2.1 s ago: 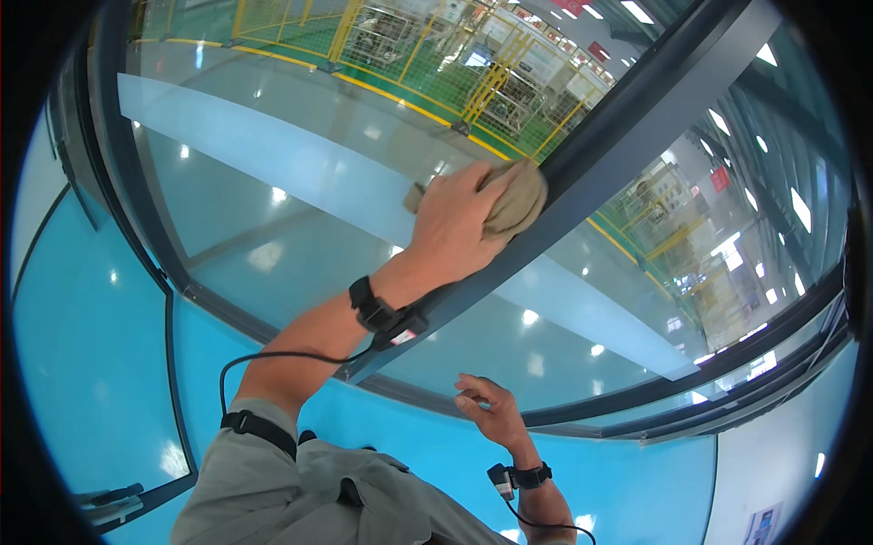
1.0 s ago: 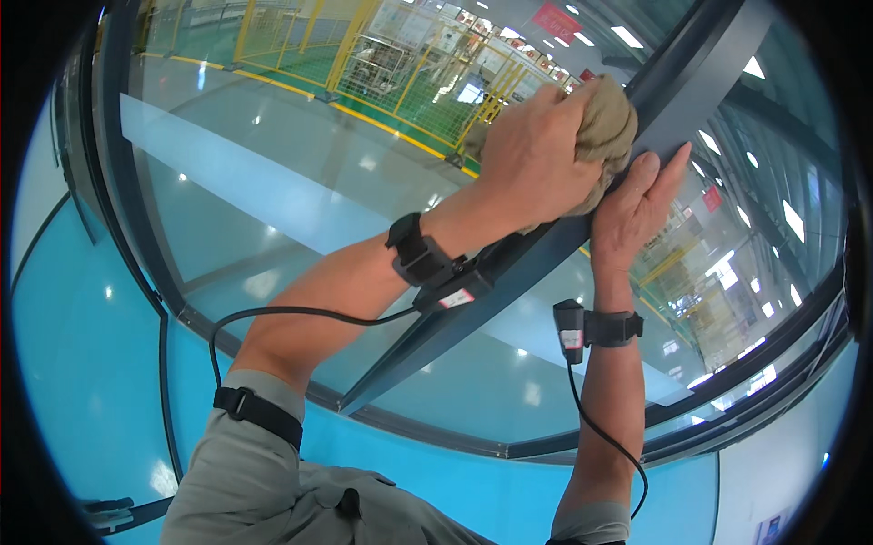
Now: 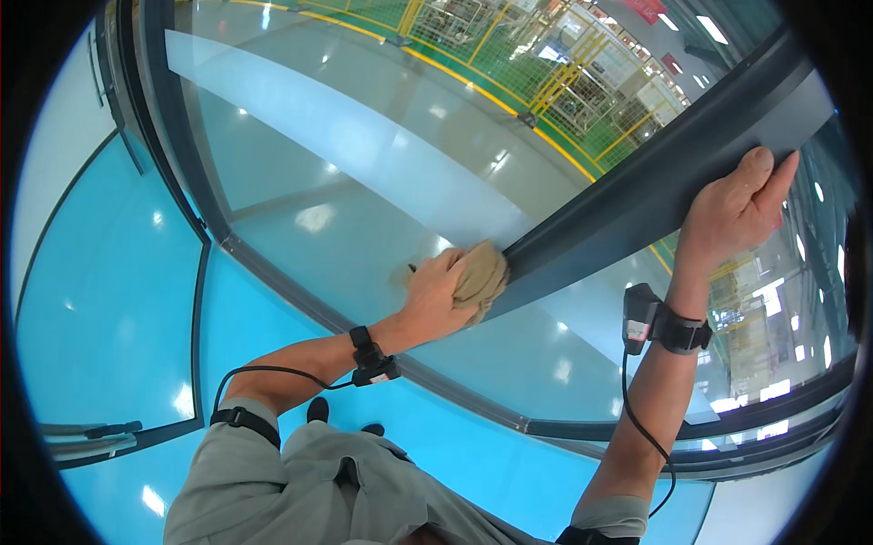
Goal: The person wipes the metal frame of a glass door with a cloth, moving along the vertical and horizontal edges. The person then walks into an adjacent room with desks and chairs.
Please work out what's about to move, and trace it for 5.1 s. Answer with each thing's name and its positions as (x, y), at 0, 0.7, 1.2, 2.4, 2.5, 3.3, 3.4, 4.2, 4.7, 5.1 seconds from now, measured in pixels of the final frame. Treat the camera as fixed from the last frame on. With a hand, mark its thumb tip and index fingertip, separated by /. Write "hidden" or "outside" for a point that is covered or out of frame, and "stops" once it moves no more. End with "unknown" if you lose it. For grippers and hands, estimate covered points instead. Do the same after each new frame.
khaki cleaning cloth: (477, 277) (417, 325) (455, 302) (439, 281) (448, 275) (814, 141) (787, 149) (560, 323) (618, 293) (761, 135)
left hand: (472, 301)/(477, 253) (424, 327)/(418, 308) (456, 314)/(452, 282) (449, 288)/(442, 253) (458, 282)/(451, 245) unknown
right hand: (761, 148)/(785, 148) (765, 150)/(782, 146) (764, 155)/(785, 160) (484, 338)/(487, 319) (478, 349)/(478, 331) (483, 368)/(482, 351) (475, 381)/(473, 367) (552, 382)/(573, 290) (601, 327)/(640, 267) (751, 157)/(780, 136)

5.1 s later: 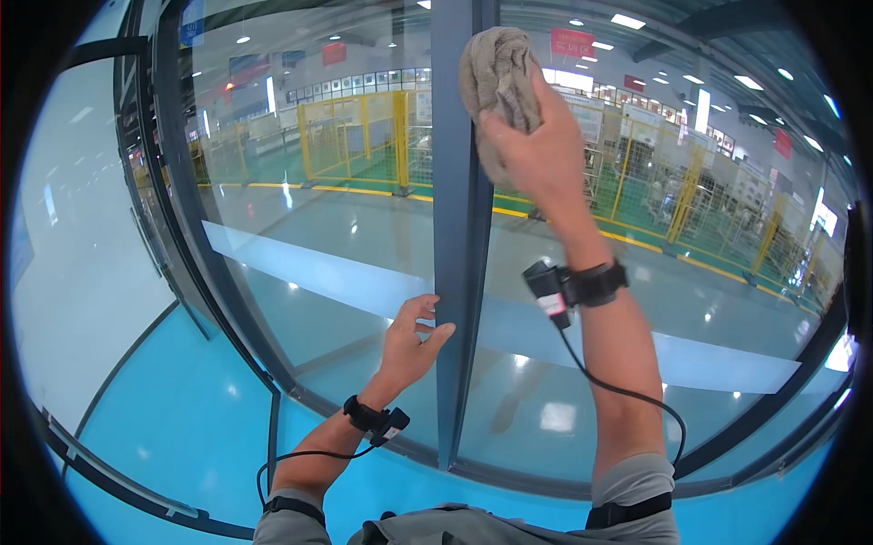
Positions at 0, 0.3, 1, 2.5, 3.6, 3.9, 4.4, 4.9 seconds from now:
khaki cleaning cloth: (499, 93) (491, 183) (473, 354) (490, 412) (444, 392) (463, 385) (460, 419) (459, 440)
left hand: (447, 327)/(435, 300) (444, 317)/(430, 301) (440, 344)/(436, 328) outside (369, 537)/(368, 537) (373, 541)/(372, 540) outside outside
right hand: (492, 117)/(531, 69) (480, 217)/(515, 162) (469, 385)/(484, 349) (485, 421)/(492, 400) (460, 387)/(438, 381) (465, 383)/(465, 371) (453, 423)/(455, 414) (452, 443)/(454, 435)

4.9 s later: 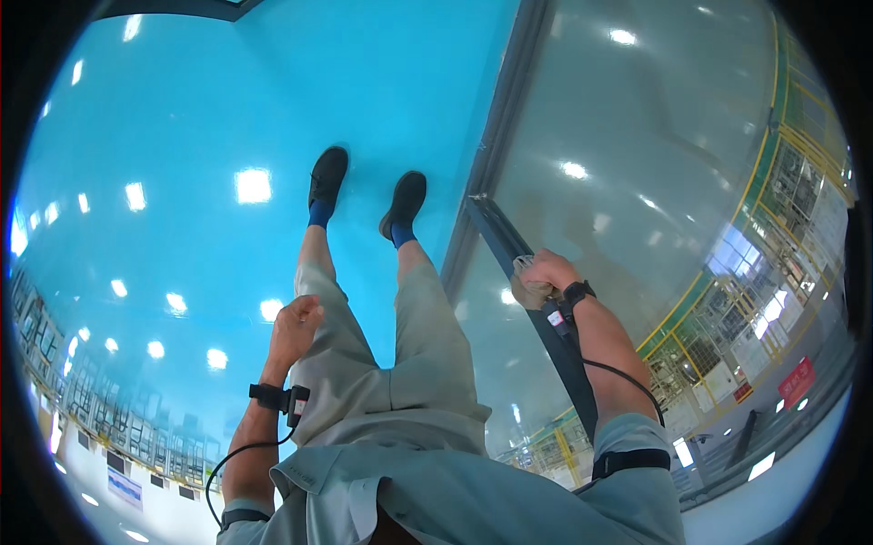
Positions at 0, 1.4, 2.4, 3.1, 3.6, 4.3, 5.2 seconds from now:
khaki cleaning cloth: (528, 283) (500, 238) (552, 312) (492, 232) (529, 281) (625, 436) (577, 355)
left hand: (318, 310)/(315, 300) (308, 295)/(303, 288) (312, 290)/(309, 282) (311, 293)/(306, 285) (309, 296)/(305, 286) (310, 289)/(309, 274) (306, 293)/(304, 278)
right hand: (525, 279)/(534, 265) (495, 228)/(501, 233) (542, 303)/(550, 308) (488, 221)/(490, 226) (524, 269)/(525, 274) (625, 429)/(627, 431) (566, 353)/(580, 348)

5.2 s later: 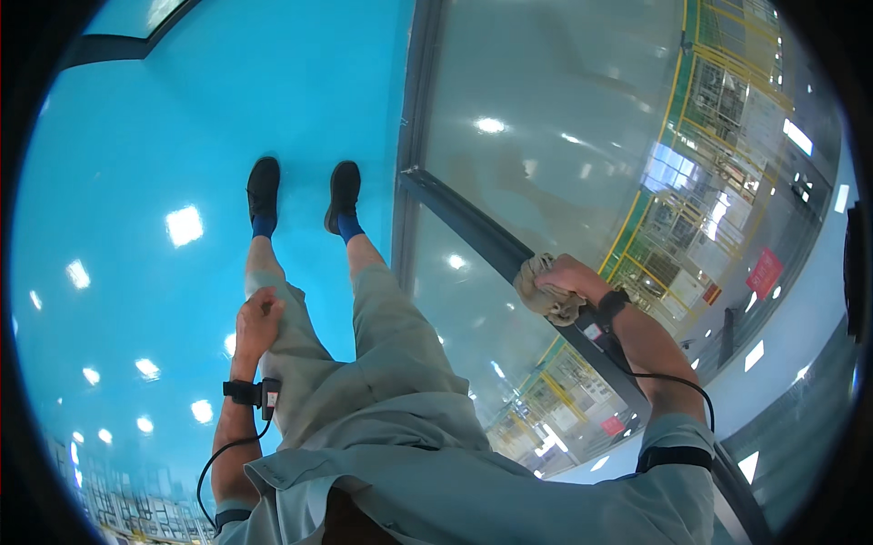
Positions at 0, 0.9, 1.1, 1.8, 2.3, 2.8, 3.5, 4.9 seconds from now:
khaki cleaning cloth: (546, 289) (445, 215) (460, 227) (575, 329) (630, 401) (681, 448) (573, 340) hidden
left hand: (279, 305)/(272, 291) (290, 307)/(281, 293) (283, 303)/(275, 290) (256, 267)/(250, 248) (297, 259)/(286, 234) (333, 238)/(322, 208) (231, 221)/(217, 191) unknown
right hand: (536, 289)/(546, 282) (446, 211)/(452, 209) (463, 224)/(468, 222) (578, 325)/(582, 317) (631, 416)/(641, 405) (675, 454)/(699, 446) (583, 336)/(580, 335) unknown

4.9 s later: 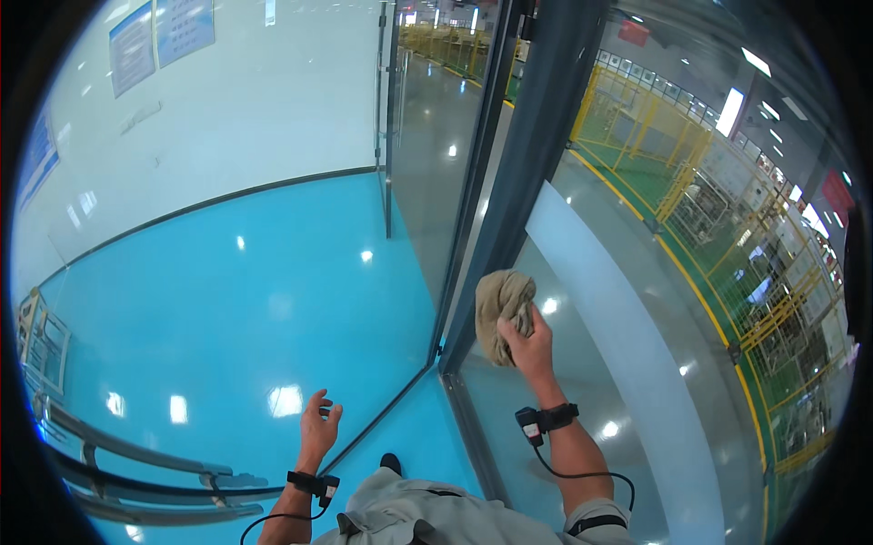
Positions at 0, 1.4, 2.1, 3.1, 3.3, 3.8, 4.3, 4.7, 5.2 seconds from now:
khaki cleaning cloth: (502, 313) (475, 317) (524, 184) (461, 281) (452, 298) (469, 287) (575, 183) (530, 279) (493, 342)
left hand: (338, 408)/(328, 395) (332, 355)/(322, 351) (346, 344)/(343, 339) (333, 363)/(330, 359) (313, 380)/(309, 375) (316, 394)/(314, 390) (332, 393)/(330, 387) (328, 403)/(326, 396) (339, 438)/(333, 431)
right hand: (502, 322)/(513, 301) (470, 321)/(483, 317) (519, 186)/(536, 181) (458, 293)/(467, 282) (450, 309)/(458, 303) (468, 290)/(485, 284) (564, 189)/(600, 182) (517, 287)/(537, 283) (488, 348)/(504, 343)

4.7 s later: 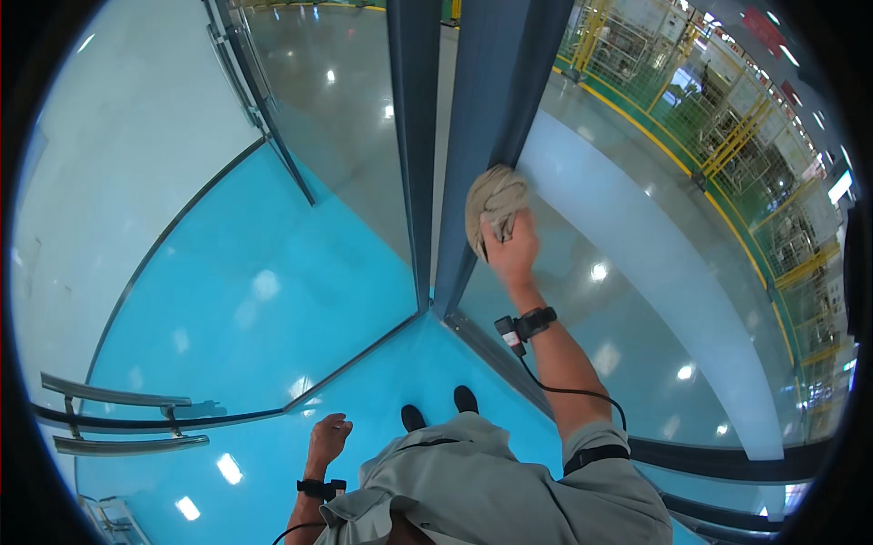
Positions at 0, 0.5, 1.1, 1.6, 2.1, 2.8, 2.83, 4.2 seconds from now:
khaki cleaning cloth: (495, 206) (475, 277) (472, 305) (491, 255) (485, 249) (463, 321) (463, 321) (439, 319)
left hand: (349, 426)/(343, 418) (380, 455)/(369, 448) (419, 444)/(409, 437) (430, 463)/(422, 459) (427, 461)/(422, 459) (456, 477)/(457, 481) (455, 477)/(456, 480) (433, 476)/(438, 480)
right hand: (483, 222)/(506, 208) (473, 285)/(487, 272) (469, 297)/(470, 292) (500, 241)/(496, 231) (483, 246)/(491, 235) (457, 315)/(462, 315) (457, 316)/(461, 316) (434, 314)/(444, 315)

